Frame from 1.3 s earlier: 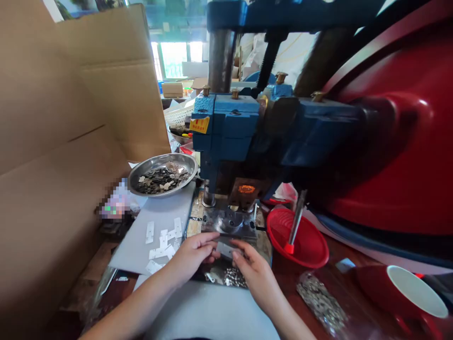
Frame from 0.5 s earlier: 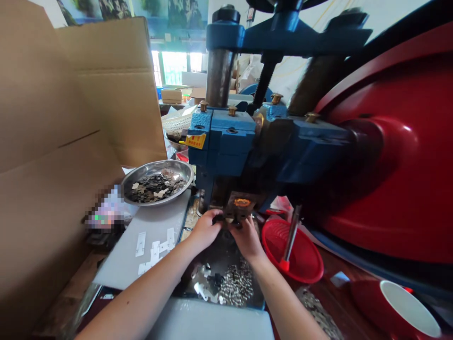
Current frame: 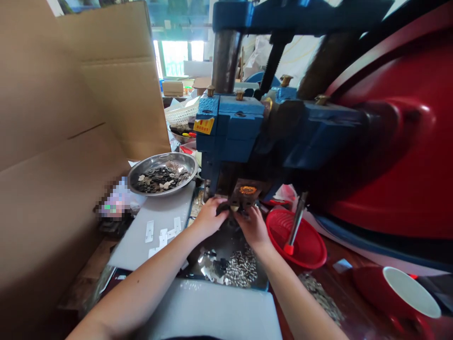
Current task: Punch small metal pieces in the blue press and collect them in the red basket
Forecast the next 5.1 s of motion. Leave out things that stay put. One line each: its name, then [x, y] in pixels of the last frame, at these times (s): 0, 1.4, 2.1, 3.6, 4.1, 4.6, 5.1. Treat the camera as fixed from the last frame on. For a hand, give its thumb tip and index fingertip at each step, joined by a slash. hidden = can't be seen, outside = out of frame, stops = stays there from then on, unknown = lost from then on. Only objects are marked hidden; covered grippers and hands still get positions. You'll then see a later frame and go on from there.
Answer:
flat rectangular metal plate: [231, 211] [231, 217] [231, 217] [231, 217] [272, 219] [280, 243] [280, 243]
flat rectangular metal plate: hidden hidden hidden [173, 224] [179, 220] [216, 243] [219, 233]
left hand: [225, 211]/[227, 202] [214, 236]/[218, 234] [222, 214]/[224, 213] [178, 227]/[179, 217] [183, 223]/[183, 215] [215, 236]/[216, 232] [214, 229]/[216, 224]
right hand: [238, 213]/[237, 206] [248, 232]/[243, 233] [233, 226]/[232, 215] [275, 240]/[265, 231] [279, 228]/[278, 227] [252, 246]/[248, 249] [237, 215]/[234, 217]

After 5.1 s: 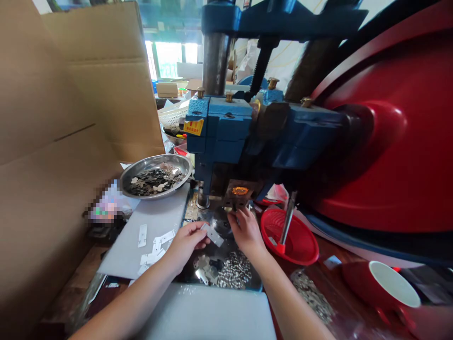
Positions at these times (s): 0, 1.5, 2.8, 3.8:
flat rectangular metal plate: [212, 234] [224, 213] stops
left hand: [208, 230]/[210, 225] [218, 213]/[222, 209] [219, 263]/[222, 260] [210, 226]/[214, 221]
right hand: [231, 216]/[228, 218] [232, 214]/[231, 212] [241, 234]/[237, 227] [227, 218]/[224, 216]

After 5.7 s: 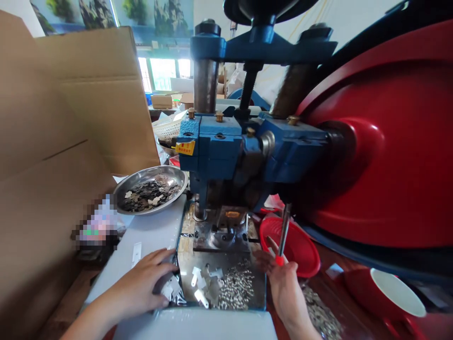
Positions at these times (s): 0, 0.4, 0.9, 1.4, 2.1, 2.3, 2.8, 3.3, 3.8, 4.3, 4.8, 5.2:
flat rectangular metal plate: [222, 230] [225, 229] [271, 252] [271, 252] [271, 252] [271, 252] [271, 252] hidden hidden hidden hidden hidden
flat rectangular metal plate: hidden [168, 271] [195, 271] [198, 258] [205, 251] [214, 245] [223, 225] [221, 231] stops
left hand: [162, 297]/[177, 269] [178, 263]/[176, 265] [200, 254]/[201, 252] [197, 244]/[202, 240] [207, 240]/[211, 239] [218, 243]/[218, 236] [216, 226]/[221, 218] [214, 236]/[216, 232] [218, 274]/[219, 269] [216, 275]/[223, 270] [215, 264]/[223, 258] [209, 244]/[211, 243]
right hand: [278, 255]/[263, 240] [233, 225]/[234, 226] [236, 266]/[233, 268] [230, 233]/[226, 235] [214, 258]/[213, 255] [227, 246]/[223, 244] [228, 225]/[228, 222] [241, 237]/[238, 233] [245, 248]/[240, 242] [242, 249]/[238, 240] [244, 245]/[240, 245] [223, 229]/[221, 229]

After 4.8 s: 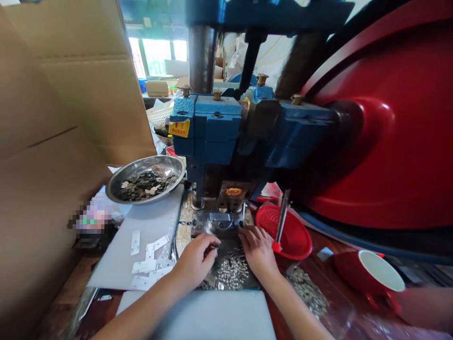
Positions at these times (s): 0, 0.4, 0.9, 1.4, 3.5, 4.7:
flat rectangular metal plate: [219, 216] [219, 216] [219, 216] [219, 216] [256, 212] [269, 236]
flat rectangular metal plate: hidden hidden hidden hidden [174, 252] [207, 236]
left hand: [213, 249]/[220, 243] [207, 231]/[209, 230] [209, 212]/[210, 211] [215, 212]/[216, 212] [171, 249]/[172, 250] [199, 238]/[204, 229]
right hand: [241, 231]/[237, 232] [221, 216]/[219, 217] [219, 225]/[218, 215] [226, 227]/[223, 215] [267, 223]/[268, 224] [223, 213]/[222, 212]

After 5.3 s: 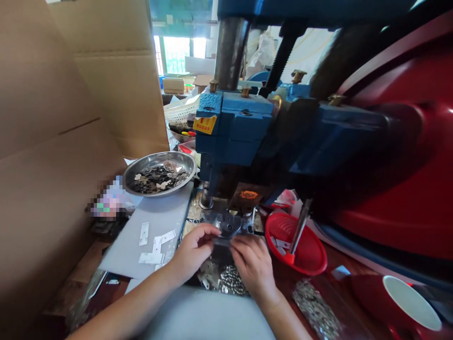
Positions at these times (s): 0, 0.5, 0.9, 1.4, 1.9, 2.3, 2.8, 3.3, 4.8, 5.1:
flat rectangular metal plate: [222, 242] [231, 215] [232, 219] stops
left hand: [214, 246]/[220, 235] [225, 215]/[228, 210] [218, 217]/[222, 214] [217, 274]/[217, 266] [217, 266]/[217, 267] [216, 261]/[218, 265] [214, 222]/[221, 220] [212, 212]/[218, 208] [223, 213]/[225, 213] [223, 213]/[227, 211]
right hand: [235, 248]/[229, 244] [236, 217]/[236, 213] [244, 221]/[242, 217] [248, 237]/[243, 232] [251, 240]/[246, 240] [233, 218]/[230, 218] [230, 230]/[228, 220] [238, 224]/[233, 223] [233, 227]/[230, 220] [231, 225]/[230, 218]

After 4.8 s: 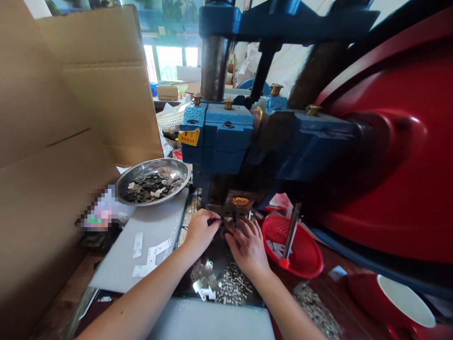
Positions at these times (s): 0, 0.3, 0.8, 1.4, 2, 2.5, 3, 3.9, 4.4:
flat rectangular metal plate: hidden hidden hidden hidden hidden hidden hidden [168, 259] [208, 243]
left hand: [218, 219]/[220, 219] [218, 219]/[222, 216] [217, 221]/[222, 217] [218, 221]/[223, 213] [219, 220]/[222, 213] [187, 234]/[192, 229] [162, 277]/[166, 272] [173, 259]/[176, 258] [204, 242]/[205, 235]
right hand: [228, 234]/[225, 226] [226, 231]/[225, 224] [226, 233]/[224, 225] [225, 234]/[222, 223] [241, 237]/[238, 229] [291, 269]/[276, 257] [252, 235]/[248, 231] [231, 267]/[227, 270] [230, 222]/[228, 224]

